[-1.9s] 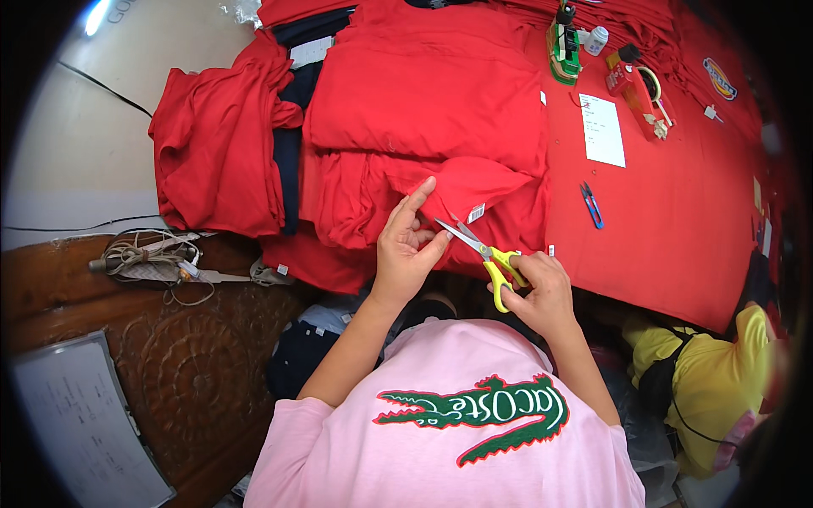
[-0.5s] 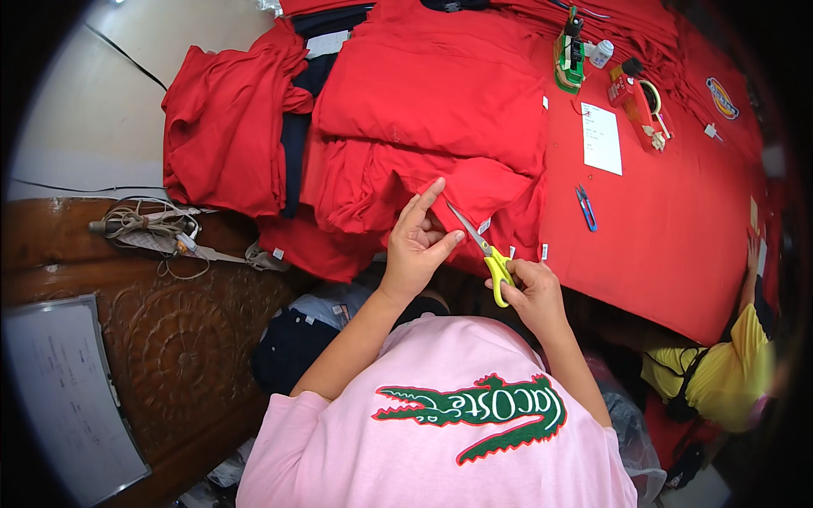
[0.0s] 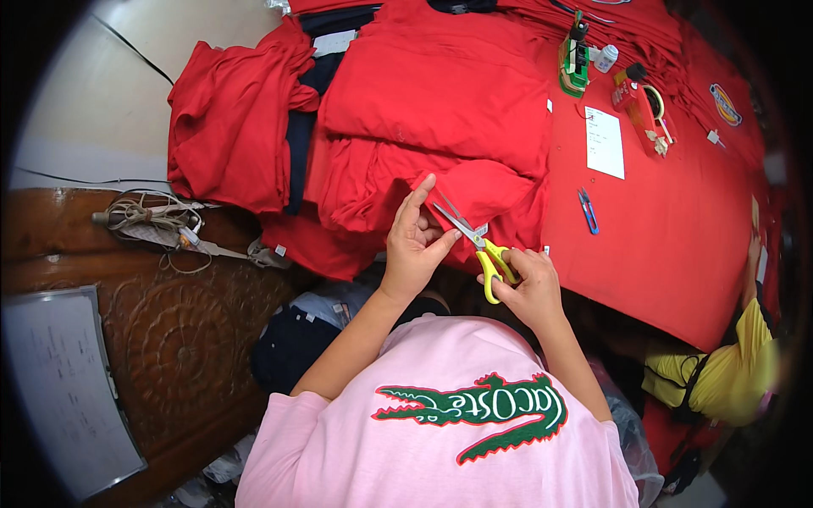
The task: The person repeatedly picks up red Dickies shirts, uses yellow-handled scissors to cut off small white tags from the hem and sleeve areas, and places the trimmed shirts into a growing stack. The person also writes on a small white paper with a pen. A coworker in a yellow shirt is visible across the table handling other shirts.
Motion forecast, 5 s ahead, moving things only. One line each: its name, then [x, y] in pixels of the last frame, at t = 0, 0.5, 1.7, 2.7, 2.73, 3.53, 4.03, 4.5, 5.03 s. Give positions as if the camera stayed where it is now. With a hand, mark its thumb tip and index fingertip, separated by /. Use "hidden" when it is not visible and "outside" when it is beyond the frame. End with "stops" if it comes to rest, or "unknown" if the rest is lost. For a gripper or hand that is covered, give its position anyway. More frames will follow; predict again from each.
yellow-handled scissors: [483, 246] [501, 239] [523, 231] [485, 236] [482, 234] [450, 233] [447, 230] [445, 227] [446, 223]
red shirt: [442, 201] [436, 203] [432, 203] [437, 199] [435, 199] [420, 196] stops
left hand: [455, 235]/[431, 177] [462, 242]/[430, 186] [342, 146]/[326, 143] [442, 204]/[433, 173] [440, 206]/[430, 174] [419, 223]/[386, 176] [413, 216]/[388, 178] [416, 219]/[386, 177] [414, 210]/[387, 173]
right hand: [486, 280]/[506, 271] [493, 270]/[503, 270] [511, 251]/[511, 259] [492, 266]/[504, 254] [492, 266]/[503, 253] [461, 265]/[477, 251] [458, 261]/[475, 247] [456, 257]/[474, 245] [458, 253]/[470, 242]

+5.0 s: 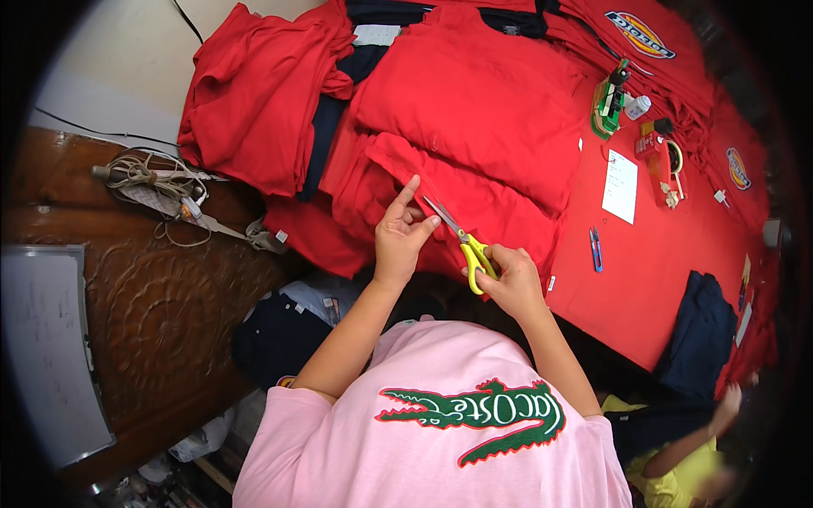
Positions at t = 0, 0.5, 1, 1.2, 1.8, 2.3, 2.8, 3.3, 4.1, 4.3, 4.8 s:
yellow-handled scissors: [466, 240] [461, 235] [455, 225] [455, 225] [443, 216] [438, 210] [432, 206] [425, 204] [436, 206] stops
left hand: [439, 222]/[417, 179] [431, 211]/[406, 172] [431, 219]/[408, 171] [423, 204]/[397, 164] [413, 196]/[389, 153] [413, 203]/[392, 158] [408, 197]/[385, 156] [396, 190]/[374, 152] [395, 178]/[381, 147] stops
right hand: [474, 272]/[486, 262] [469, 266]/[480, 260] [462, 255]/[477, 250] [462, 254]/[475, 251] [446, 246]/[461, 242] [446, 241]/[457, 234] [438, 235]/[454, 229] [430, 233]/[448, 228] [444, 234]/[456, 226] [447, 236]/[461, 228] [448, 235]/[464, 227]

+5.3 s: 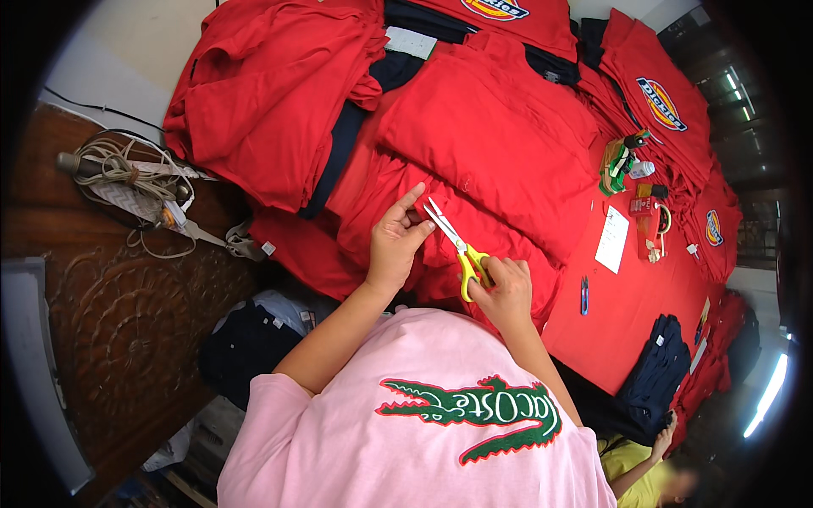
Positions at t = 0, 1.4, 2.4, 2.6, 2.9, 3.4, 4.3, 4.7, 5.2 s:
yellow-handled scissors: [464, 250] [539, 294] [530, 345] [593, 324] [678, 283] [529, 286] [581, 304] [544, 303] [567, 311]
red shirt: [447, 236] [452, 242] [434, 247] [439, 252] [495, 165] stops
left hand: [433, 225]/[423, 185] [366, 230]/[362, 222] [324, 256]/[321, 262] [342, 187]/[351, 190] [431, 144]/[440, 137] [369, 201]/[361, 198] [472, 279]/[475, 281] [486, 275]/[484, 277] [514, 293]/[514, 286]
right hand: [470, 278]/[484, 270] [502, 308]/[537, 306] [509, 358]/[524, 347] [565, 338]/[574, 322] [645, 278]/[643, 268] [521, 304]/[531, 300] [561, 314]/[557, 313] [539, 328]/[539, 320] [557, 330]/[565, 327]

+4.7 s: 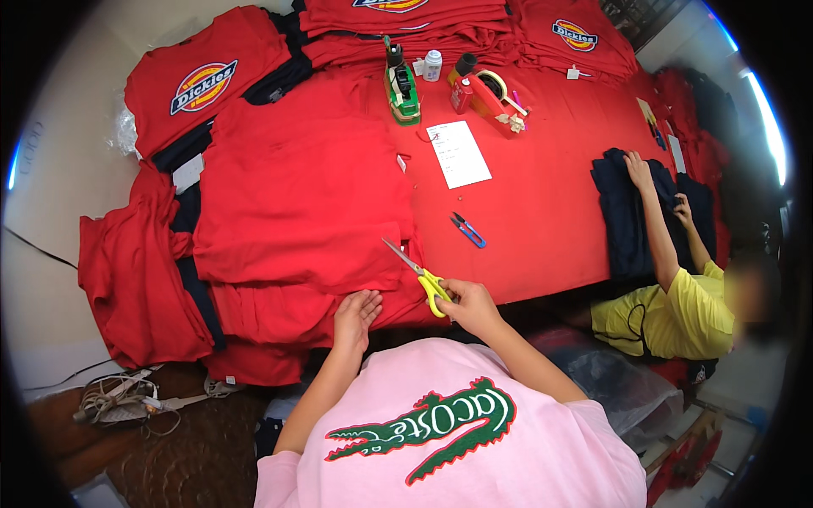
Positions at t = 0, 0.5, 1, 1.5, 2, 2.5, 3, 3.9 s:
yellow-handled scissors: [423, 276] [464, 258] [461, 249] stops
ballpoint pen: hidden hidden hidden [390, 52] [481, 127] [478, 153] [494, 164] [515, 158]
left hand: [363, 291]/[367, 292] [393, 288]/[388, 283] [390, 270]/[388, 263] [394, 278]/[391, 269] [435, 207]/[421, 174] [474, 174]/[478, 159] [483, 183]/[479, 190] [493, 220]/[483, 215]
right hand: [436, 300]/[439, 290] [472, 280]/[481, 269] [473, 227]/[477, 217] [395, 52]/[398, 49] [510, 134]/[508, 130] [484, 176]/[481, 168] [485, 161]/[473, 162] [506, 145]/[505, 146]

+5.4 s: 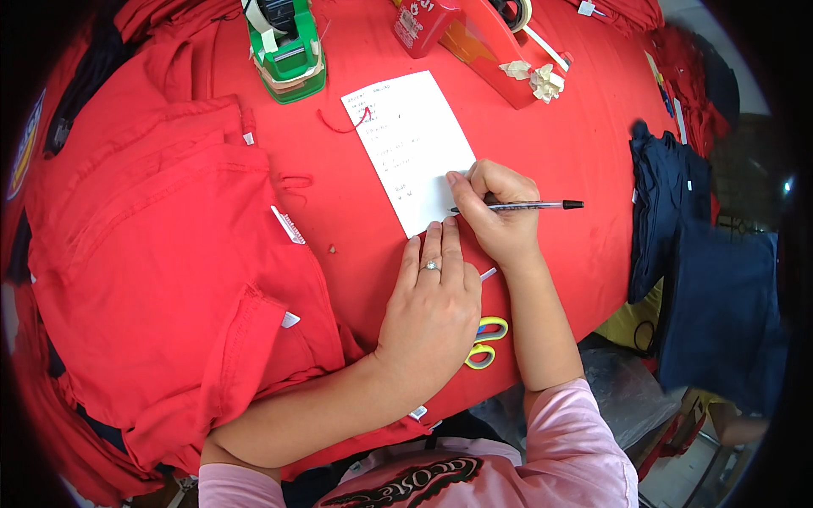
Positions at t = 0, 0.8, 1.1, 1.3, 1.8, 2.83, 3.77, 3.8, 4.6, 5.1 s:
ballpoint pen: [517, 206] [520, 205] [520, 206] [520, 205] [521, 205] [526, 204] [543, 193] [555, 190] [533, 197] [535, 197]
right hand: [452, 179]/[482, 204] [458, 173]/[487, 202] [458, 175]/[489, 201] [459, 174]/[490, 198] [460, 174]/[489, 200] [467, 173]/[496, 199] [485, 155]/[508, 188] [494, 153]/[515, 186] [470, 168]/[498, 196] [474, 166]/[500, 193]

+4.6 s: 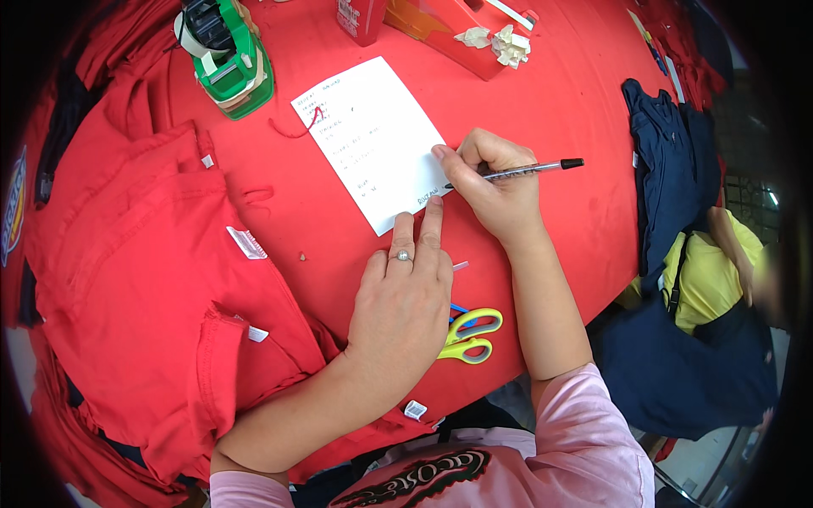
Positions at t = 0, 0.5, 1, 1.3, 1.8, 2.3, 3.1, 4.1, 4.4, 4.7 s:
ballpoint pen: [514, 173] [517, 172] [519, 171] [521, 171] [524, 173] [524, 172] [526, 173] [573, 464] [495, 470] [416, 450]
clear pen cap: [460, 265] [460, 265] [461, 267] [461, 265] [461, 266] [461, 267] [460, 266] [448, 463] hidden hidden
left hand: [440, 275]/[420, 267] [441, 276]/[420, 269] [441, 277]/[420, 270] [440, 276]/[419, 270] [442, 275]/[422, 271] [435, 279]/[422, 261] [438, 276]/[422, 261] [458, 475]/[441, 459] [444, 487]/[435, 477] [406, 479]/[396, 462]
right hand: [440, 151]/[476, 176] [444, 147]/[478, 173] [448, 147]/[480, 172] [452, 146]/[484, 171] [458, 144]/[488, 171] [460, 143]/[491, 171] [464, 141]/[493, 168] [533, 491]/[517, 487] outside [401, 491]/[397, 488]

